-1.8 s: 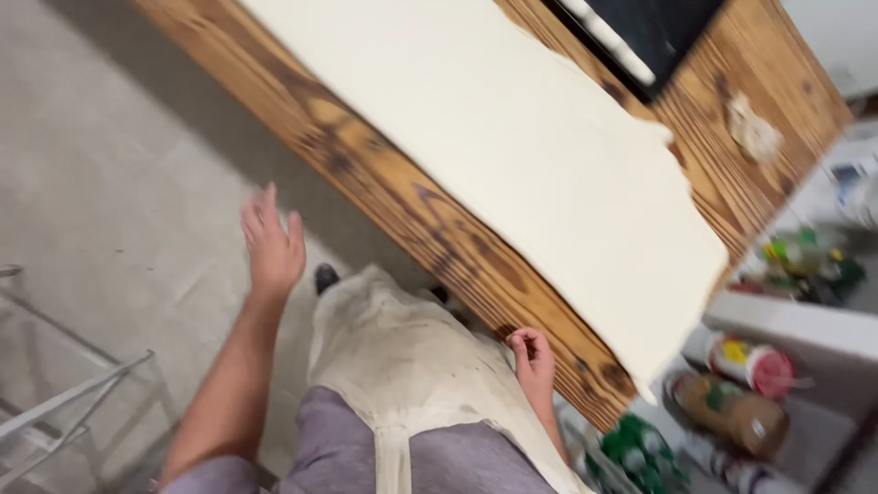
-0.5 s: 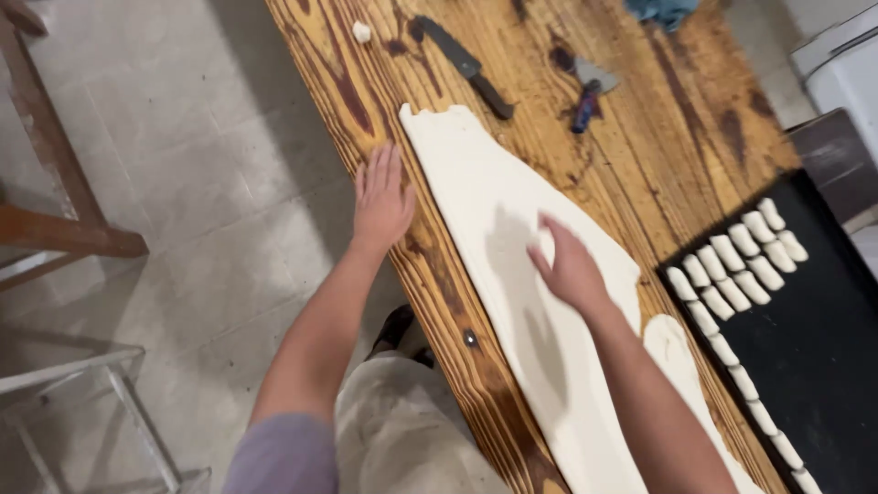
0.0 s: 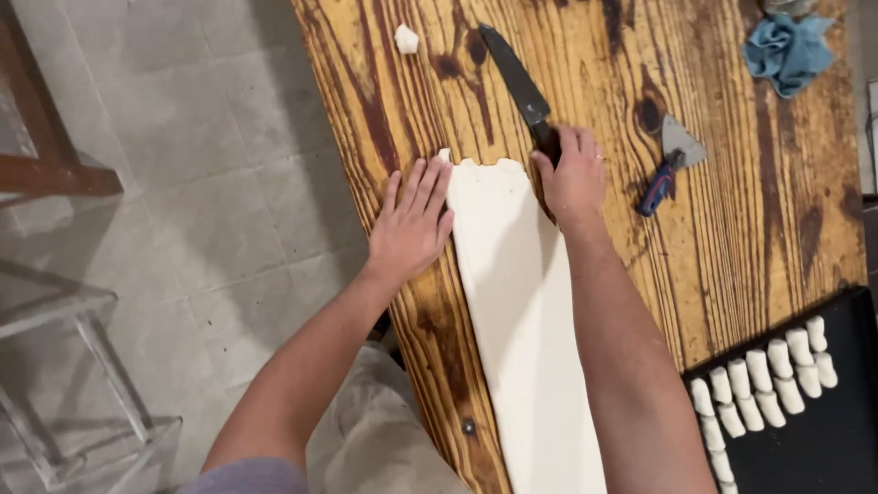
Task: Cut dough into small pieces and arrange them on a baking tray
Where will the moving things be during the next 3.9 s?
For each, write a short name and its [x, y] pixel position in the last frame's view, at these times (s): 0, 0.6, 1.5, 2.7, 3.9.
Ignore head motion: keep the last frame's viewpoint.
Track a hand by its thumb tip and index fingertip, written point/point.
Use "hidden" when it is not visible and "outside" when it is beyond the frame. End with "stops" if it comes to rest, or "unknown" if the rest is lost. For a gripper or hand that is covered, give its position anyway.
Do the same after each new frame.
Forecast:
black kitchen knife: [528, 99] [489, 160] [515, 386] outside outside
left hand: [452, 213]/[450, 166] [451, 209]/[446, 162] [453, 238]/[448, 193] outside outside
right hand: [535, 156]/[557, 128] [487, 228]/[501, 185] [516, 412]/[517, 361] outside outside

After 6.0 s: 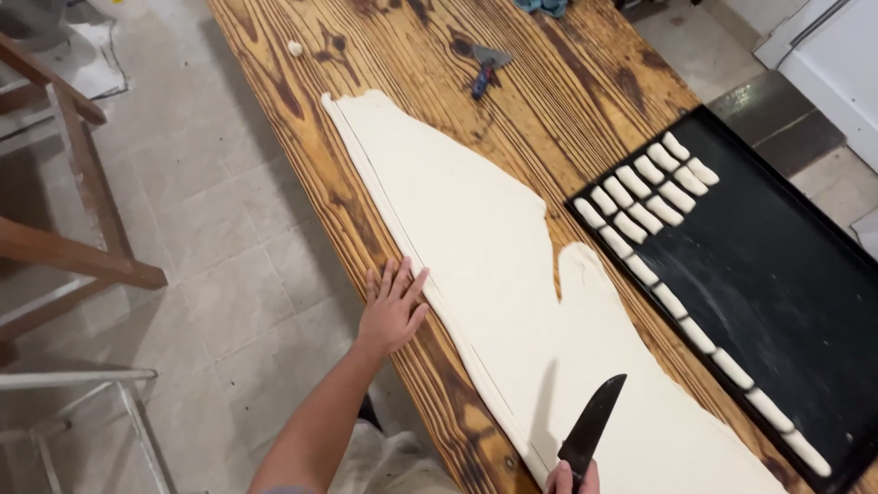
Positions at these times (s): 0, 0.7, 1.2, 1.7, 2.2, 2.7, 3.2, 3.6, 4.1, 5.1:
black kitchen knife: [584, 434] [483, 286] [419, 191] [307, 99] [290, 72] [294, 93] [309, 130] [335, 170] [365, 242] [457, 380]
irregular dough scrap: hidden hidden [321, 91] [321, 91] [319, 94] [302, 78] [303, 82] [300, 91] stops
left hand: [428, 305]/[427, 269] [343, 182]/[354, 156] [325, 131]/[348, 115] [320, 109]/[330, 105] [317, 89]/[310, 94] [308, 73]/[293, 67] [305, 76]/[310, 63] [292, 129]/[301, 115] [314, 166]/[324, 148] [368, 294]/[383, 284]

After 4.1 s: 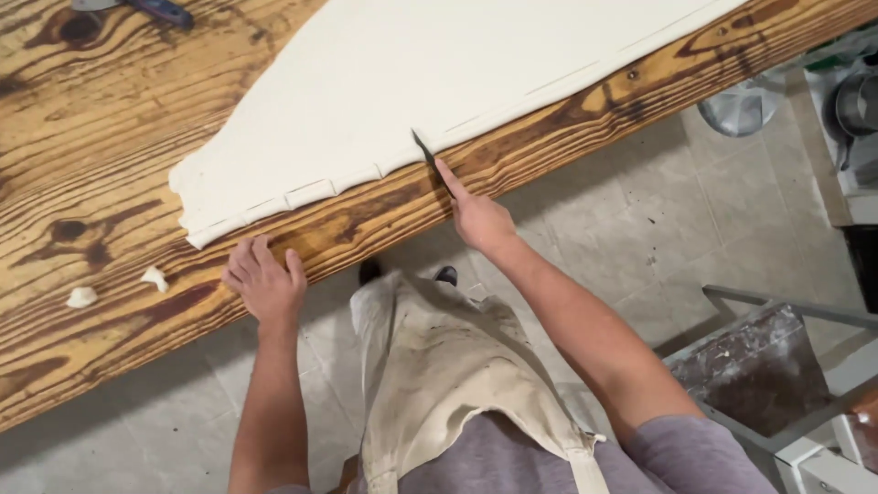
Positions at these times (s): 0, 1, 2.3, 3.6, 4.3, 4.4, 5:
black kitchen knife: [435, 167] outside outside outside outside outside outside
left hand: [292, 251]/[264, 239] [451, 199]/[441, 181] [554, 129]/[538, 119] [797, 81]/[785, 76] [841, 51]/[832, 41] [862, 26]/[850, 13] outside
right hand: [455, 207]/[440, 162] [612, 124]/[597, 83] [800, 17]/outside outside outside outside outside

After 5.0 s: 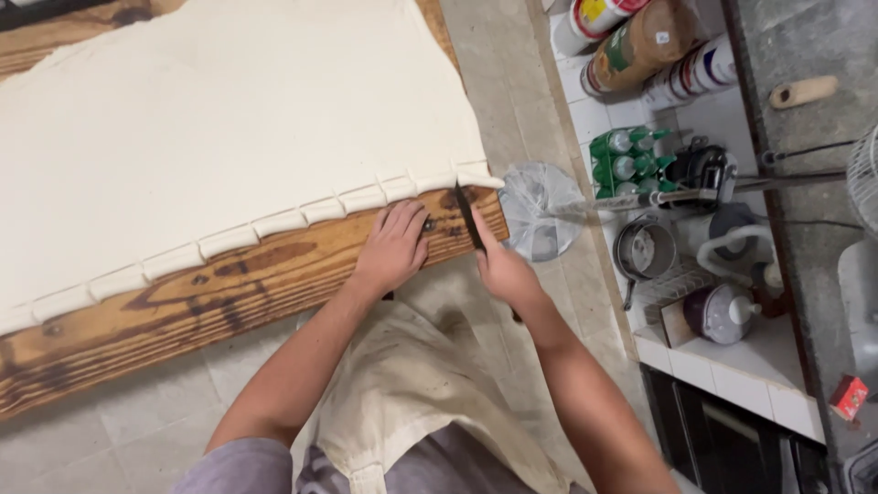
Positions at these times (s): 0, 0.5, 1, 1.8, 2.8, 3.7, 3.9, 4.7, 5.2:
black kitchen knife: [469, 220] [484, 190] [503, 155] [366, 254] [266, 324] outside outside hidden hidden
small rounded dough scrap: [497, 182] [494, 177] [492, 172] [396, 246] outside outside outside outside outside
left hand: [425, 242]/[426, 212] [467, 210]/[477, 172] [468, 205]/[476, 169] [392, 231]/[398, 235] outside outside outside outside outside
right hand: [478, 253]/[472, 208] [489, 224]/[492, 180] [486, 176]/[493, 195] [431, 242]/[437, 209] [357, 286]/[365, 252] outside outside outside outside

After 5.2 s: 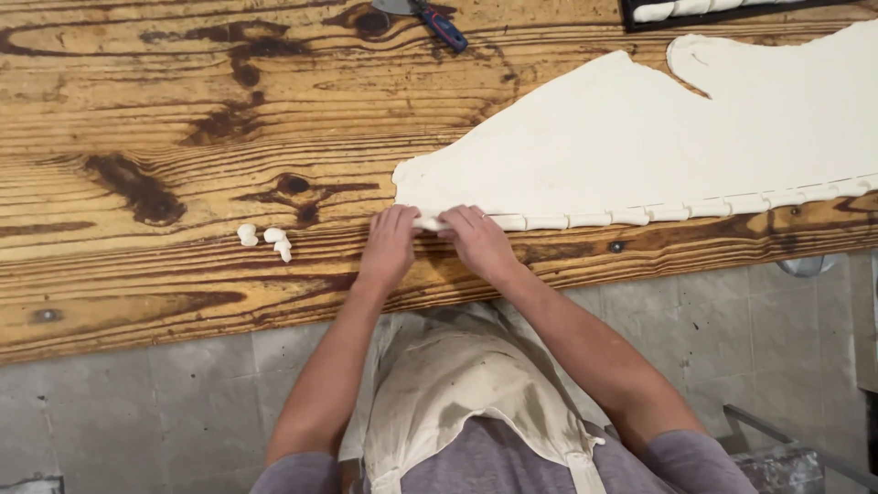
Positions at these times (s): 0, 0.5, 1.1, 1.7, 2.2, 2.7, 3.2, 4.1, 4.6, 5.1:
small rolled dough piece: [410, 221] [372, 271] [367, 275] [364, 287] [351, 297] [362, 287] [460, 148] hidden hidden hidden
small rolled dough piece: [450, 222] [469, 267] [489, 270] [489, 279] [503, 280] [509, 285] [606, 174] hidden hidden hidden
left hand: [420, 231]/[419, 216] [403, 279]/[394, 262] [392, 280]/[397, 259] [384, 298]/[386, 271] [367, 305]/[377, 281] [380, 298]/[382, 263] [468, 153]/[470, 142] outside outside [538, 177]/[542, 169]
right hand: [448, 232]/[439, 218] [441, 283]/[448, 259] [470, 273]/[460, 259] [467, 290]/[458, 263] [487, 285]/[476, 269] [492, 294]/[475, 264] [619, 167]/[595, 164] unknown

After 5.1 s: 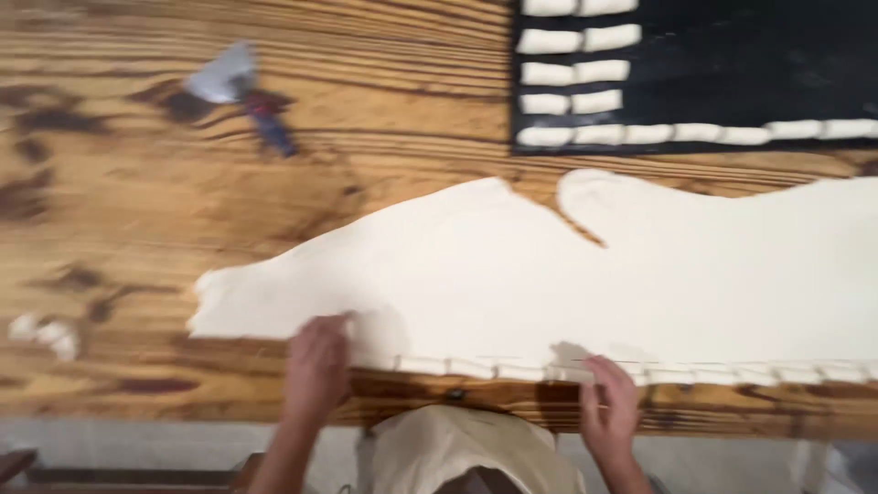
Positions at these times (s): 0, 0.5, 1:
small rolled dough piece: hidden [322, 362] [271, 388]
small rolled dough piece: [373, 361] [373, 364] [351, 393]
left hand: [335, 341]/[350, 327] [351, 409]/[338, 373] [268, 404]/[281, 387]
right hand: [591, 383]/[587, 364] [365, 418]/[361, 377] [349, 406]/[339, 393]

